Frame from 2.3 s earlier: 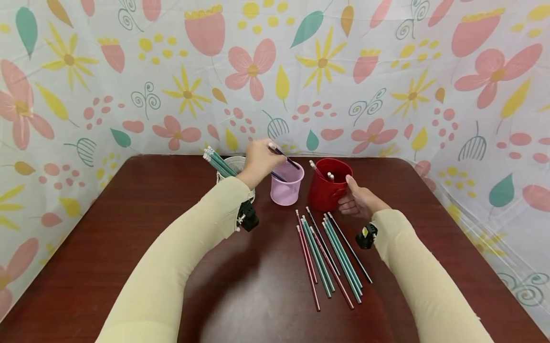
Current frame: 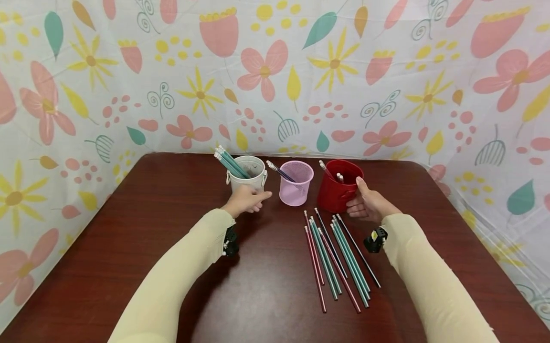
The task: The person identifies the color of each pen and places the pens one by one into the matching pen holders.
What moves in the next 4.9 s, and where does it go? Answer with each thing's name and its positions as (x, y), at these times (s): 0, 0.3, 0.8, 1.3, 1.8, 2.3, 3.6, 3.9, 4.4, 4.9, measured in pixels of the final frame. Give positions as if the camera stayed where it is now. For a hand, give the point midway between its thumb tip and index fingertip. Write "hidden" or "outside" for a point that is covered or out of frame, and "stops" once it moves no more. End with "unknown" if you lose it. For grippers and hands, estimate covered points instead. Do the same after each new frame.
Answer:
dark blue pencil: (358, 251) (358, 251) (358, 251) (356, 252) (352, 251) (351, 235) (300, 135) (296, 144) (292, 168) (288, 173)
left hand: (275, 197) (254, 188) stops
right hand: (361, 192) (361, 191) (361, 210) (353, 233) (352, 232) (343, 215) (307, 120) (301, 128) (295, 158) (292, 172)

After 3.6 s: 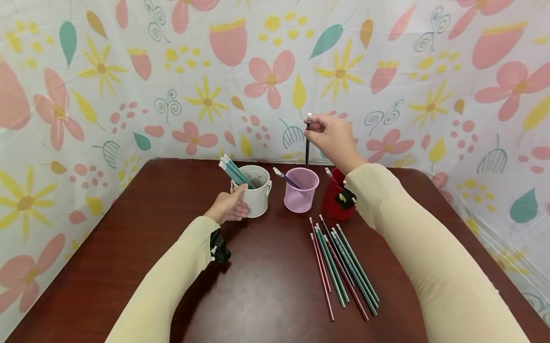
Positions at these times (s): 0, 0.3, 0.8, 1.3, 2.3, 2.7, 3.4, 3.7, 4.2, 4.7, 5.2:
dark blue pencil: (308, 143) (303, 152) (298, 175) (294, 179) (293, 181) (293, 181) hidden hidden hidden hidden hidden
teal pencil: hidden hidden hidden hidden (358, 262) (356, 262) (355, 259) (343, 239) (317, 192) (292, 160) (258, 160)
right hand: (315, 128) (309, 136) (302, 165) (298, 178) (349, 233) (359, 250) (354, 249) (346, 230) (322, 183) (301, 157) (267, 156)

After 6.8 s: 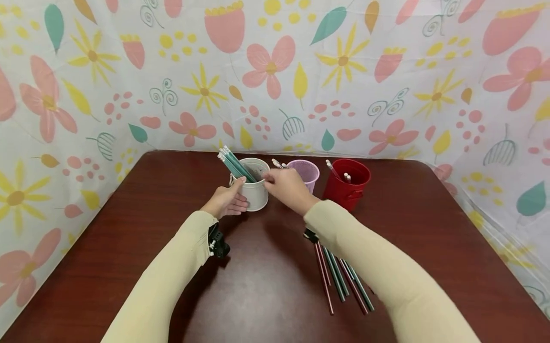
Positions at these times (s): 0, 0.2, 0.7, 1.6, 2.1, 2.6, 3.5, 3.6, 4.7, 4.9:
teal pencil: (354, 259) (354, 259) (354, 259) (357, 252) (326, 184) (275, 147) (251, 169) (250, 169) (242, 169) (239, 168)
right hand: (273, 181) (295, 207) (356, 241) (359, 242) (332, 185) (283, 150) (263, 175) (262, 175) (258, 172) (257, 172)

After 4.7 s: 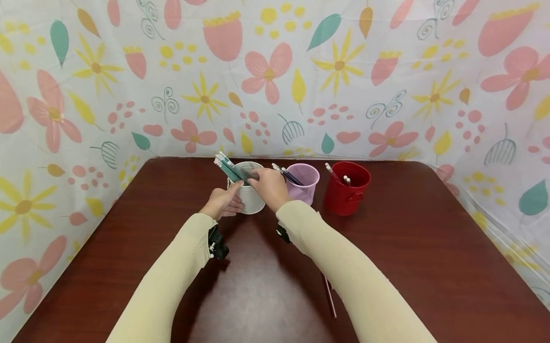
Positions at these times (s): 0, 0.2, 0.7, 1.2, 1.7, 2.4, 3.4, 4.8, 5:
teal pencil: (355, 274) (355, 274) (355, 274) (355, 274) (350, 271) (346, 263) (321, 212) (261, 140) (255, 148)
right hand: (258, 176) (258, 176) (275, 199) (353, 250) (350, 251) (345, 245) (324, 185) (275, 125) (267, 131)

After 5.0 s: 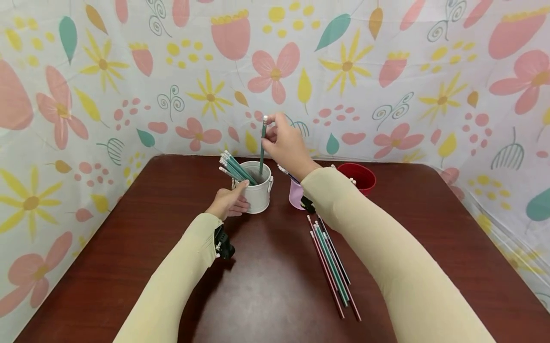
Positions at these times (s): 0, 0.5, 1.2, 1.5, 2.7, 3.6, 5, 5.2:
teal pencil: (263, 149) (256, 163) (254, 169) (243, 170) (243, 170) hidden hidden hidden
red pencil: (344, 283) (344, 283) (344, 283) (344, 283) (344, 283) (343, 278) (358, 210) (361, 193)
right hand: (275, 131) (264, 155) (264, 168) (265, 169) (331, 229) (343, 255) (360, 191) (364, 176)

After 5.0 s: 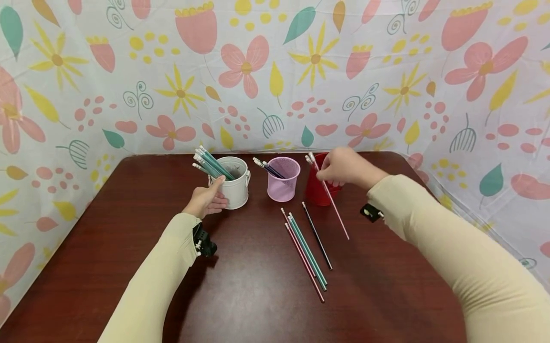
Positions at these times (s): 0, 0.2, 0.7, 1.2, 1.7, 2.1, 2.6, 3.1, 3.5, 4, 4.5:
red pencil: (329, 195) (330, 179) (333, 148) (351, 124) (340, 149) (331, 165) (328, 168) stops
right hand: (332, 178) (335, 163) (341, 139) (362, 117) (350, 142) (341, 165) (336, 169) (344, 167) (334, 195) (324, 223) (321, 228)

